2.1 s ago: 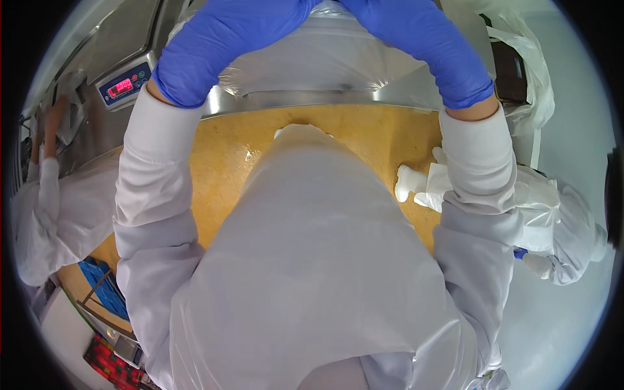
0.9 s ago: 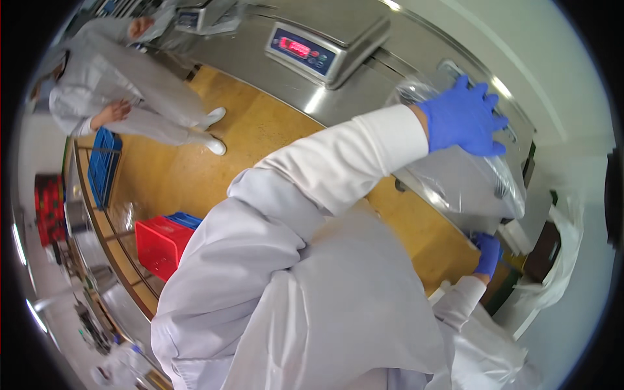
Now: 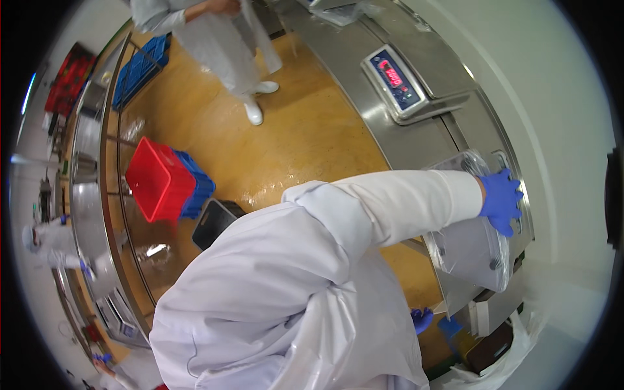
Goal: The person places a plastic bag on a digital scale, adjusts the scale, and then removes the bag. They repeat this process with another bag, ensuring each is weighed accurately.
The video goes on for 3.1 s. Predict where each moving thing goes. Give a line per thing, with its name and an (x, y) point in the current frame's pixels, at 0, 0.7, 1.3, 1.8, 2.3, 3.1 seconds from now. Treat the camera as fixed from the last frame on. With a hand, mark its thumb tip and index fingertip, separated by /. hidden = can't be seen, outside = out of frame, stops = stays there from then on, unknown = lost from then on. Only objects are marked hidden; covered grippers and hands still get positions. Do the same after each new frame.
strip of clear tape: hidden hidden hidden (430, 309) (468, 304) (514, 307)
left hand: (508, 234)/(518, 214) (514, 236)/(516, 216) (510, 234)/(515, 215) (503, 229)/(516, 207) (502, 224)/(514, 200) (501, 232)/(510, 202)
right hand: (429, 313)/(426, 309) (441, 312)/(438, 310) (435, 308)/(432, 305) (422, 313)/(421, 310) (467, 307)/(463, 305) (533, 313)/(526, 308)

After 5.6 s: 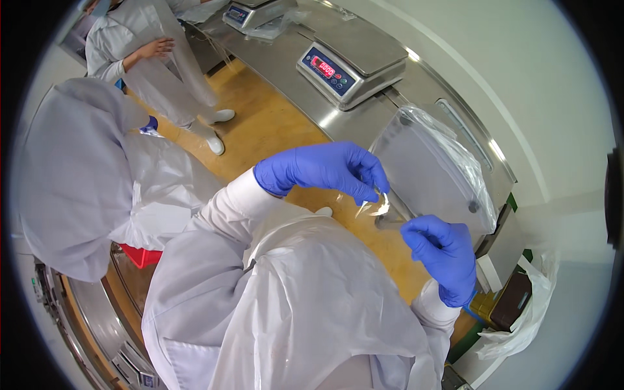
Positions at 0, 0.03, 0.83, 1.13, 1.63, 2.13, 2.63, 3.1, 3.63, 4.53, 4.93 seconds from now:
digital scale wrapped in a clear plastic bag: (434, 171) (434, 171) (434, 171) (434, 171) (434, 171) (434, 171) (434, 171) (434, 171) (440, 173) (423, 197) (382, 217)
strip of clear tape: (384, 208) (383, 207) (412, 225) (411, 180) (461, 163) (465, 159) (457, 157) (455, 155) hidden hidden hidden
left hand: (370, 204)/(379, 195) (370, 202)/(378, 192) (354, 208)/(383, 205) (360, 107)/(375, 91) (407, 91)/(407, 63) (420, 93)/(419, 66) (420, 100)/(422, 70) (409, 81)/(406, 41) (445, 142)/(465, 123) (378, 152)/(390, 140) (359, 158)/(365, 174)
right hand: (404, 240)/(404, 230) (403, 239)/(404, 229) (426, 220)/(436, 203) (464, 245)/(468, 236) (513, 228)/(511, 226) (511, 215)/(510, 215) (500, 212)/(498, 215) (498, 217)/(499, 216) (479, 196)/(488, 183) (469, 275)/(479, 253) (434, 261)/(426, 248)

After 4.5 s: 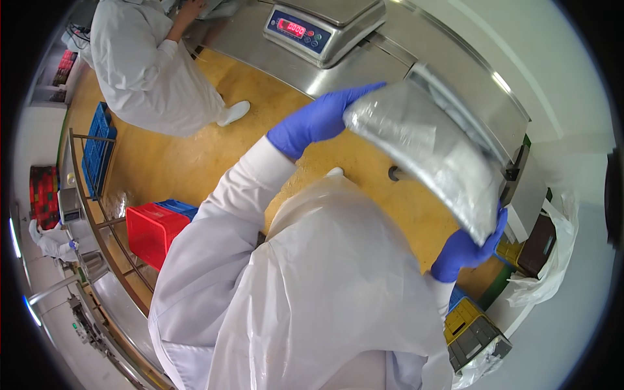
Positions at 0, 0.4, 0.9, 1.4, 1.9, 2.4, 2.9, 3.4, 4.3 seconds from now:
digital scale wrapped in a clear plastic bag: (434, 151) (390, 177) (444, 120) (439, 132) (436, 101) (395, 64) (399, 70) stops
left hand: (372, 110)/(385, 93) (352, 119)/(364, 135) (405, 46)/(421, 58) (365, 82)/(353, 59) (406, 50)/(413, 56) (403, 13)/(381, 1) outside (421, 5)/(419, 9) (415, 29)/(407, 16)
right hand: (495, 238)/(504, 211) (456, 220)/(446, 205) (508, 187)/(516, 167) (476, 189)/(491, 180) (396, 163)/(432, 146) (447, 47)/(467, 24) (446, 54)/(446, 49) (441, 3)/(437, 1) (428, 27)/(420, 13)

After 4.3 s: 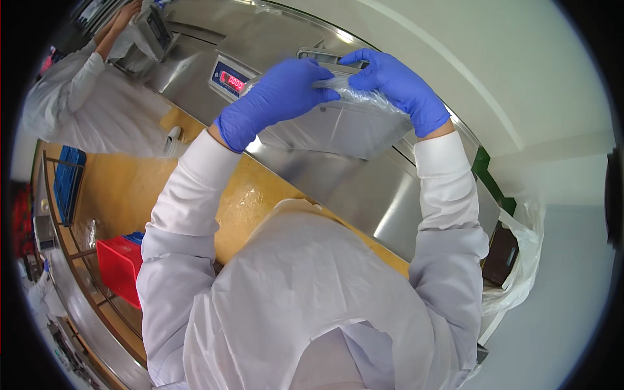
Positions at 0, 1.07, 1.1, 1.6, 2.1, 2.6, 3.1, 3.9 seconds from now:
digital scale wrapped in a clear plastic bag: (336, 117) (328, 105) (330, 105) (326, 103) (325, 103) (317, 108) (328, 109) (379, 139)
left hand: (334, 89)/(330, 73) (345, 97)/(354, 83) (346, 94)/(353, 76) (321, 87)/(322, 63) (314, 81)/(324, 66) (208, 58)/(209, 41) (178, 128)/(186, 123) (176, 122)/(183, 117)
right hand: (349, 83)/(345, 66) (366, 92)/(359, 76) (369, 89)/(361, 69) (362, 81)/(365, 58) (344, 88)/(361, 50) (337, 87)/(359, 52) (351, 94)/(377, 60) (412, 78)/(422, 80)

